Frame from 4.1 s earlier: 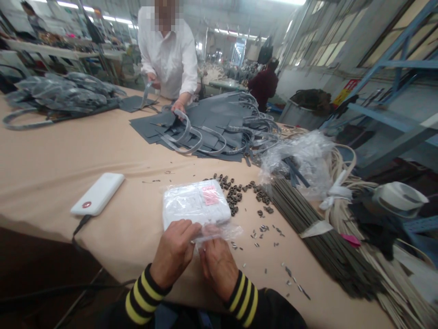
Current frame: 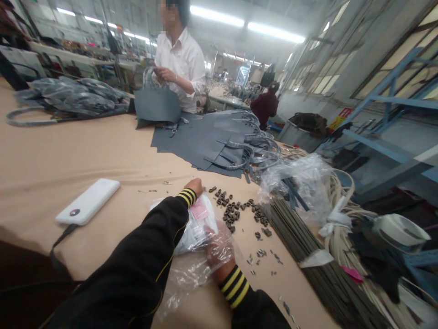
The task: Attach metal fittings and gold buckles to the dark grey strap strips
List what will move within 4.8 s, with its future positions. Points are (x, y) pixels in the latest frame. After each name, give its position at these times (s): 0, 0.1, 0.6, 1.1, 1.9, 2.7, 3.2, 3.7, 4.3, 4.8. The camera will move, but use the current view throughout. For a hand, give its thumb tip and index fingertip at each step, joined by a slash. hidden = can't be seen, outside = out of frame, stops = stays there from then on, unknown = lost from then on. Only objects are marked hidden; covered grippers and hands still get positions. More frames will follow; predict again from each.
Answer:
clear plastic bag of white packets: (195, 230) (195, 234) (192, 240) (177, 233) (185, 238) (185, 238) (187, 235) (175, 228) (162, 220) (162, 220)
pink paper label: (200, 210) (200, 215) (215, 245) (229, 271) (245, 288) (226, 251) (223, 255) (207, 226) (193, 199) (193, 199)
white tissue buckle packet: hidden hidden hidden hidden (274, 285) (285, 296) (261, 264) (269, 270) (274, 229) (273, 226)
left hand: (205, 187)/(201, 186) (206, 187)/(201, 186) (205, 187)/(204, 186) (224, 244)/(218, 229) (237, 288)/(238, 282) (226, 240)/(230, 249) (225, 259)/(220, 267) unknown
right hand: (212, 237)/(205, 225) (215, 246)/(207, 233) (225, 293)/(230, 263) (254, 293)/(245, 269) (295, 296)/(291, 274) (237, 254)/(229, 253) (250, 269)/(251, 253) (265, 252)/(263, 254) (270, 206)/(266, 212) (278, 197)/(272, 202)

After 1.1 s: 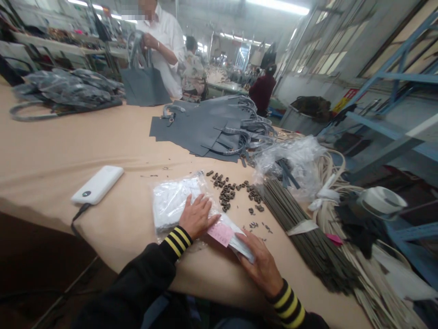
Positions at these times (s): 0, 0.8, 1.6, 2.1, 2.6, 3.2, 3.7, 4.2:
clear plastic bag of white packets: (177, 207) (183, 208) (183, 208) (185, 207) (175, 202) (162, 195) stops
pink paper label: (220, 232) (233, 244) (217, 217) (216, 224) (204, 202) (190, 180) stops
white tissue buckle packet: hidden (260, 244) (267, 248) (249, 228) (257, 233) (259, 197) (258, 196) (265, 193)
left hand: (219, 216)/(214, 204) (230, 249)/(231, 245) (220, 213)/(224, 220) (220, 228)/(216, 236) unknown
right hand: (244, 253)/(236, 235) (278, 254)/(277, 237) (228, 220)/(222, 221) (241, 235)/(243, 223) (255, 222)/(254, 224) (257, 180)/(255, 186) (264, 172)/(261, 177) (274, 166)/(269, 168)

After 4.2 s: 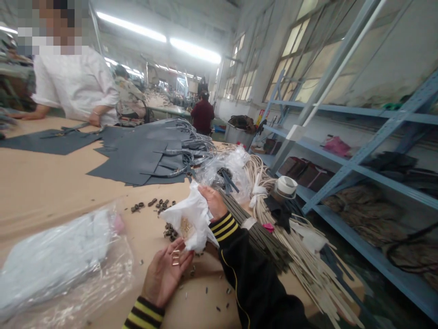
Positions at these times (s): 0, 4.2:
white tissue buckle packet: (190, 218) (180, 217)
left hand: (174, 247)/(181, 238) (179, 239)/(162, 212)
right hand: (199, 187)/(199, 189) (169, 197)/(176, 203)

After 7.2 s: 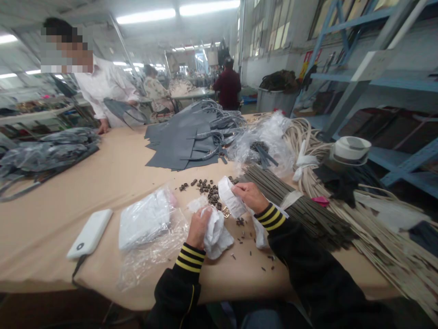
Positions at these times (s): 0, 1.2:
white tissue buckle packet: (216, 233) (193, 228)
white tissue buckle packet: (231, 196) (224, 186)
left hand: (213, 207)/(215, 208) (181, 200)/(185, 199)
right hand: (233, 188)/(240, 197) (227, 153)/(231, 162)

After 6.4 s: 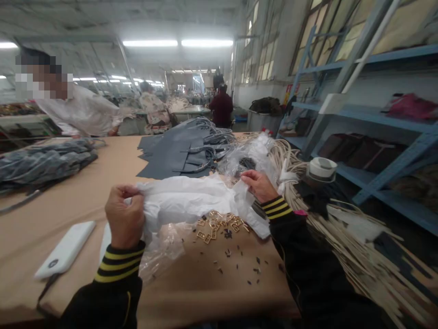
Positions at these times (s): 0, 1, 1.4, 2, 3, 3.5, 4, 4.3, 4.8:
white tissue buckle packet: (190, 201) (164, 242) (139, 270) (139, 270) (208, 261) (235, 257) (222, 267) (219, 267) (219, 260)
white tissue buckle packet: hidden hidden (224, 203) (216, 225) (222, 230) (232, 210) (224, 199) (229, 195) (222, 181)
left hand: (137, 194)/(138, 191) (188, 234)/(193, 230) unknown

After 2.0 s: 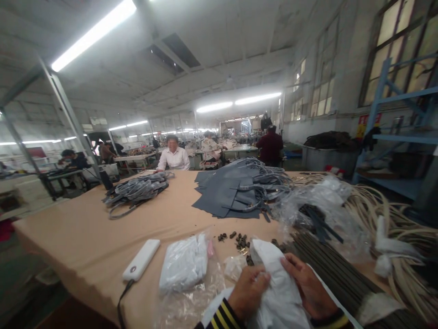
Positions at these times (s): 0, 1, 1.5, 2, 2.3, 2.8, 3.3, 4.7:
white tissue buckle packet: (218, 309) outside outside outside outside outside outside (250, 279)
white tissue buckle packet: (277, 281) (284, 292) (298, 269) (286, 250) (293, 246) (284, 228) (279, 239) (291, 222)
left hand: (273, 270)/(281, 286) (281, 274)/(287, 276) (275, 278)/(279, 275) (254, 272)/(253, 273) (256, 274)/(256, 276) (259, 269)/(253, 253) (260, 264)/(245, 237) (229, 245)/(229, 244)
right hand: (279, 257)/(281, 263) (285, 259)/(285, 265) (290, 245)/(293, 257) (286, 222)/(298, 233) (284, 211)/(300, 222) (282, 198)/(298, 210) (276, 209)/(285, 220) (325, 212)/(315, 211)

